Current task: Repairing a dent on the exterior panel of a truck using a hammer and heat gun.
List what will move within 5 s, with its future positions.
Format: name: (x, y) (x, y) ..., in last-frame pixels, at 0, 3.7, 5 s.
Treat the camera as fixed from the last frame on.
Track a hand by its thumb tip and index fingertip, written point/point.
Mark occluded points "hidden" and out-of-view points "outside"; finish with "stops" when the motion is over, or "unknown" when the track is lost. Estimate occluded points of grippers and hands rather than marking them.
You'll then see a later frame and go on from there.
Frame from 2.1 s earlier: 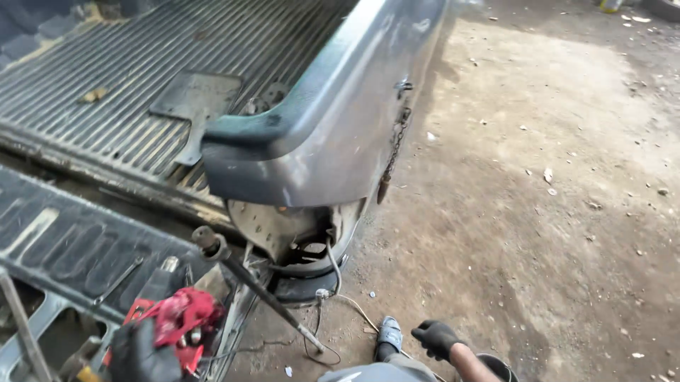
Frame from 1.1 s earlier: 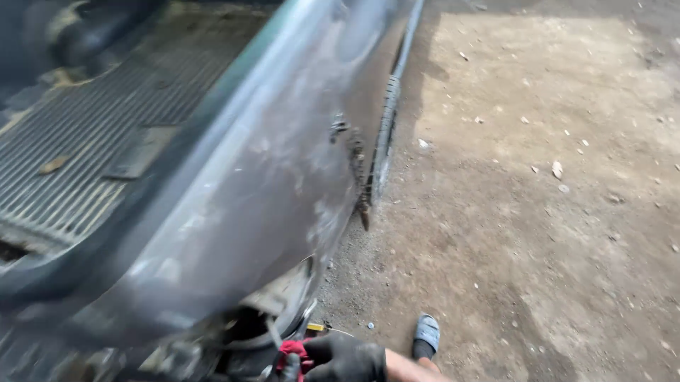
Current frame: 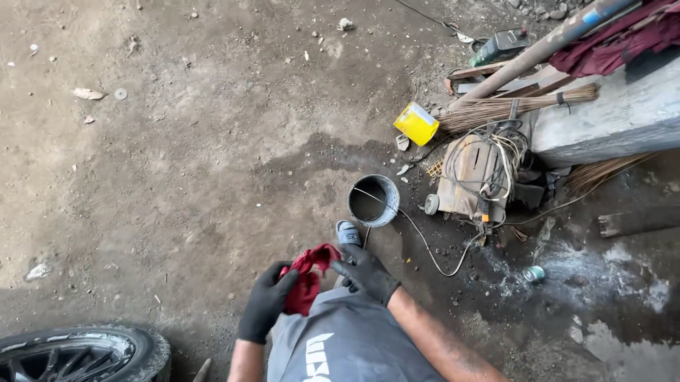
red cloth rag: (307, 278) (297, 186) outside
left hand: (293, 272)/(296, 266) (315, 180)/(311, 187) outside
right hand: (335, 262)/(337, 251) (326, 183)/(322, 176) outside

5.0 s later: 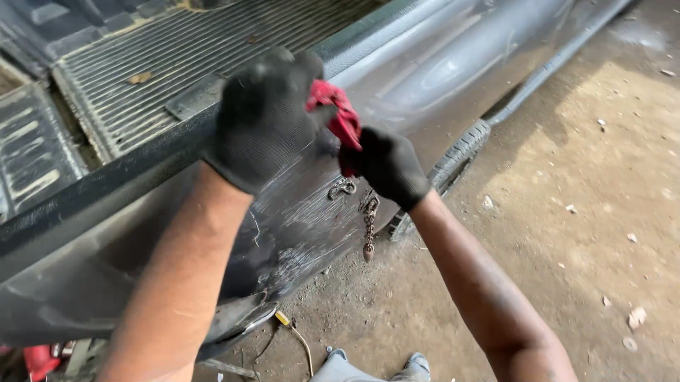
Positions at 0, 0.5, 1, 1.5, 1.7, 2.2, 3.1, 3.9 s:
red cloth rag: (338, 119) (329, 102) (329, 123) stops
left hand: (333, 94)/(309, 87) (330, 129)/(333, 92) (318, 121)/(322, 101) (328, 131)/(328, 104) (330, 134)/(326, 103) (329, 140)/(325, 103) (332, 126)/(327, 104) (331, 136)/(330, 105)
right hand: (347, 150)/(344, 148) (327, 133)/(330, 114) (341, 186)/(356, 155) (323, 211)/(339, 174) (324, 210)/(346, 173) (347, 190)/(359, 177) (353, 185)/(353, 184) (330, 208)/(347, 169)

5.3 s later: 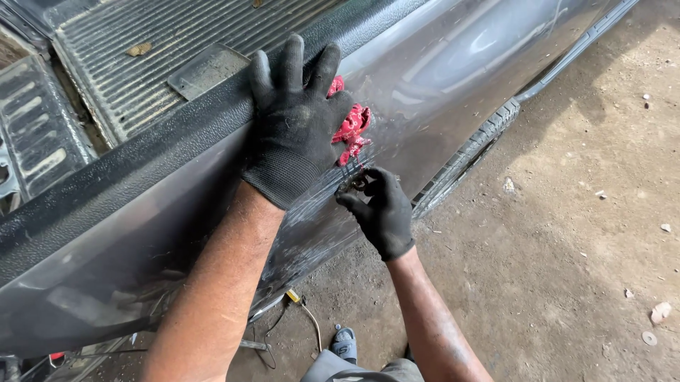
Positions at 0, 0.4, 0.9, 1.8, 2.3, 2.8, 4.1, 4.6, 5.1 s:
red cloth rag: (351, 126) (351, 129) (355, 125) (364, 127) (402, 213) (307, 313) (309, 305) (315, 302) (309, 306)
left hand: (350, 140)/(344, 101) (350, 136)/(346, 103) (355, 146)/(349, 104) (371, 143)/(358, 118) (422, 229)/(416, 195) (312, 309)/(302, 292) (314, 305)/(306, 285) (320, 302)/(313, 284) (318, 306)/(313, 287)
right hand: (339, 197)/(367, 175) (337, 190)/(366, 178) (350, 227)/(369, 197) (365, 221)/(383, 194) (419, 234)/(418, 216) (392, 229)/(408, 188) (354, 214)/(366, 180) (344, 231)/(364, 189) (354, 219)/(380, 176)

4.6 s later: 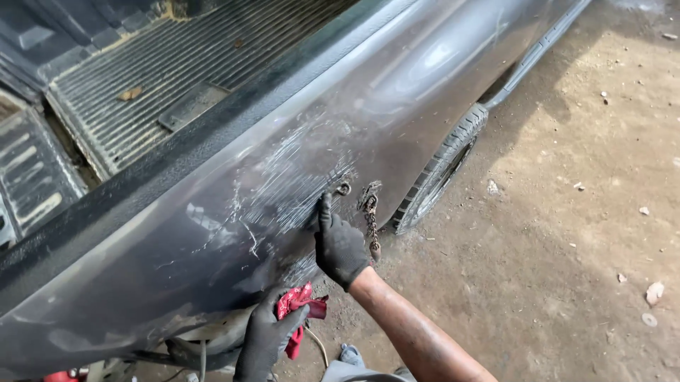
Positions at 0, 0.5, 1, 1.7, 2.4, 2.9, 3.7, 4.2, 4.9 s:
red cloth rag: (299, 311) (294, 316) (295, 315) (309, 321) (301, 315) (329, 334) (347, 339) (324, 318) (325, 325)
left hand: (303, 310)/(296, 294) (302, 315)/(296, 298) (300, 313)/(294, 298) (315, 319)/(310, 301) (307, 311)/(291, 287) (332, 331)/(318, 322) (347, 337)/(333, 329) (321, 320)/(312, 312) (325, 319)/(311, 309)
right hand: (319, 236)/(333, 193) (327, 223)/(345, 180) (329, 232)/(348, 194) (338, 219)/(353, 189) (337, 222)/(354, 187) (336, 237)/(314, 200) (347, 182)/(349, 198) (336, 184)/(347, 190) (332, 191)/(339, 200)

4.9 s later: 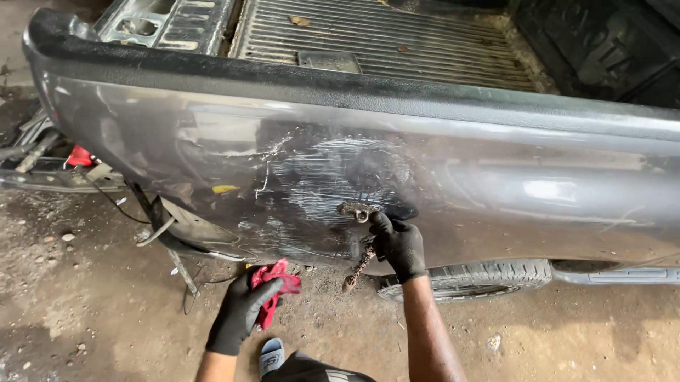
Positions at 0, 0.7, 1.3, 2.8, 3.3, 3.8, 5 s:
red cloth rag: (273, 286) (296, 288) (272, 269) (353, 270) (208, 314) (109, 287) (165, 164)
ball-peen hammer with yellow and black handle: (39, 151) (39, 151) (39, 151) (39, 151) (39, 151) (39, 151) (156, 146)
left hand: (277, 283)/(278, 267) (295, 283)/(296, 270) (277, 270)/(285, 262) (350, 254)/(359, 251) (205, 307)/(221, 294) (105, 274)/(113, 271) (152, 160)/(147, 147)
right hand: (378, 215)/(375, 226) (356, 211)/(364, 215) (300, 271)/(320, 264) (365, 374)/(372, 366) unknown

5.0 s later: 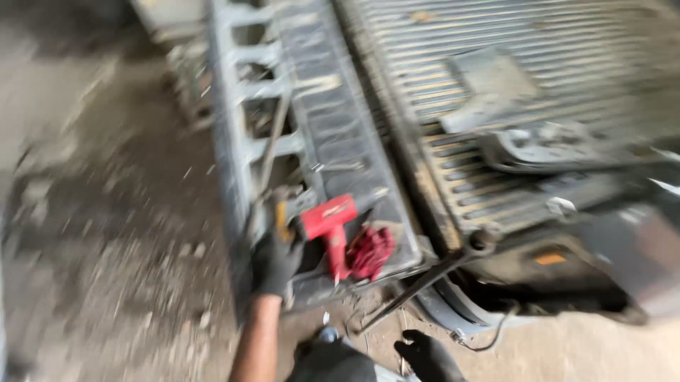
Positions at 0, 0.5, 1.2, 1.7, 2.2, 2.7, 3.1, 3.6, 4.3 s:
ball-peen hammer with yellow and black handle: (280, 220) (387, 251) (630, 321) outside (656, 260) (626, 277) (663, 298) (652, 295) (641, 272)
right hand: (398, 342)/(405, 330) (379, 338)/(383, 323) (662, 336)/(635, 318) outside outside (668, 299)/(649, 290) outside/(652, 290) outside/(654, 301) outside

